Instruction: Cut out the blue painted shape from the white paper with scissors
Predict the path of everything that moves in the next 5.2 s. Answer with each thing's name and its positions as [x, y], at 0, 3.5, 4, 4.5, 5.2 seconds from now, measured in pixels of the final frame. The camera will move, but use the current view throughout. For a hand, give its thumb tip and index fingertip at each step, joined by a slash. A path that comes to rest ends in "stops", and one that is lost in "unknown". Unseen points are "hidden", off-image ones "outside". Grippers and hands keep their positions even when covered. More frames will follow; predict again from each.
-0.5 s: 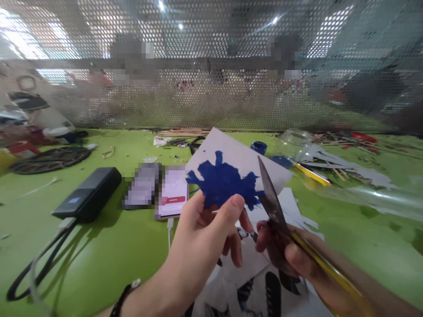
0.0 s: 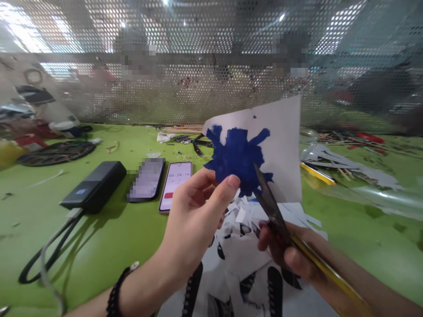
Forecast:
white paper with blue painted shape: [248, 154] [250, 185] [242, 185] [241, 183] [238, 176]
scissors with yellow and red handles: [288, 233] hidden [295, 222] [294, 226] [290, 224]
left hand: [240, 171]/[217, 201] [271, 206]/[268, 235] [267, 200]/[267, 244] [262, 201]/[251, 249] [261, 190]/[237, 214]

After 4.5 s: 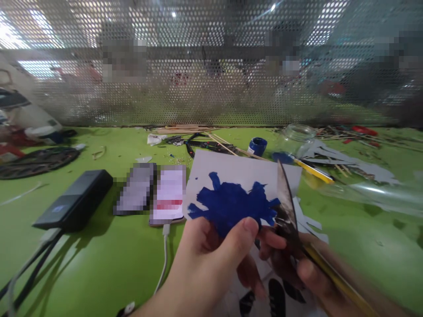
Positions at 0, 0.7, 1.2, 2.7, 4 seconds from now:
white paper with blue painted shape: [237, 194] [233, 186] [232, 185] [223, 181] [231, 196]
scissors with yellow and red handles: [296, 240] [292, 237] [290, 235] [288, 238] [292, 236]
left hand: [261, 215]/[251, 272] [260, 205]/[234, 231] [259, 204]/[235, 232] [233, 205]/[227, 227] [271, 218]/[270, 277]
right hand: [286, 258]/[253, 248] [283, 245]/[262, 263] [281, 244]/[263, 267] [273, 250]/[266, 266] [270, 243]/[268, 266]

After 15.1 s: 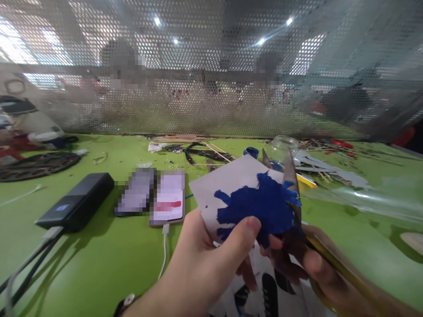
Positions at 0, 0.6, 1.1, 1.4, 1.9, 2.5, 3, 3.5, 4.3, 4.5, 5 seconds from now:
white paper with blue painted shape: [246, 199] [245, 193] [247, 197] [243, 187] [240, 180] [241, 175] [239, 165] [239, 160] [243, 158] stops
scissors with yellow and red handles: [297, 232] [299, 230] [298, 230] [298, 230] [297, 230] [297, 232] [294, 234] [283, 239] [286, 241] stops
left hand: [284, 220]/[266, 259] [267, 210]/[251, 248] [271, 213]/[264, 243] [250, 197]/[250, 227] [251, 199]/[230, 213] [244, 192]/[231, 209] [234, 181]/[225, 201] [232, 178]/[207, 194] [221, 176]/[203, 206] [222, 176]/[204, 206] [221, 177]/[205, 203]
right hand: [314, 264]/[262, 259] [315, 261]/[262, 254] [309, 266]/[262, 252] [312, 263]/[266, 256] [310, 261]/[263, 254] [307, 262]/[263, 257] [307, 266]/[262, 260] [294, 271]/[255, 263] [304, 287]/[258, 266] [303, 288]/[256, 259] [304, 287]/[261, 265]

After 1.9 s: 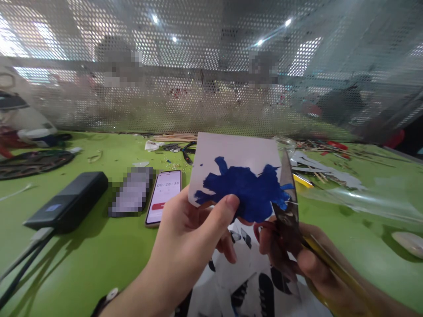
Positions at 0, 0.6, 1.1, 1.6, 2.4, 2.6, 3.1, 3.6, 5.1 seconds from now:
white paper with blue painted shape: [238, 180] [238, 175] [236, 165] [236, 160] [240, 158] [240, 157] [240, 156] [238, 157] [225, 185]
scissors with yellow and red handles: [293, 231] [294, 233] [291, 235] [281, 240] [284, 241] [285, 240] [285, 241] [282, 240] hidden
left hand: [249, 200]/[227, 214] [241, 192]/[228, 209] [232, 181]/[222, 201] [230, 178]/[204, 194] [218, 176]/[200, 207] [219, 175]/[201, 207] [218, 177]/[202, 204] [220, 174]/[200, 206] [154, 176]/[145, 169]
right hand: [307, 261]/[259, 254] [303, 263]/[260, 258] [304, 267]/[258, 261] [291, 271]/[252, 264] [300, 288]/[254, 267] [300, 289]/[253, 259] [300, 288]/[257, 265] [296, 281]/[256, 269] unknown

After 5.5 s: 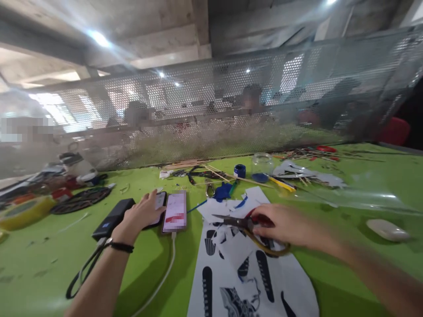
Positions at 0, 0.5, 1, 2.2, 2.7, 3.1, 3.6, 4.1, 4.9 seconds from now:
scissors with yellow and red handles: [251, 226] [249, 225] [264, 242] stops
black smartphone: [156, 209] [155, 209] [221, 200] [234, 189] stops
left hand: [163, 206]/[158, 198] [162, 205]/[157, 197] [229, 195]/[205, 174] [236, 203]/[214, 169] [230, 199]/[211, 170] [238, 203]/[213, 169] [240, 208]/[214, 169] [235, 204]/[212, 169] [231, 199]/[215, 170]
right hand: [254, 229]/[251, 227] [250, 212]/[250, 216] [226, 203]/[229, 186] [239, 201]/[243, 173] [243, 198]/[246, 174] [240, 201]/[245, 173] [237, 205]/[247, 172] [239, 204]/[246, 172] [242, 206]/[245, 173]

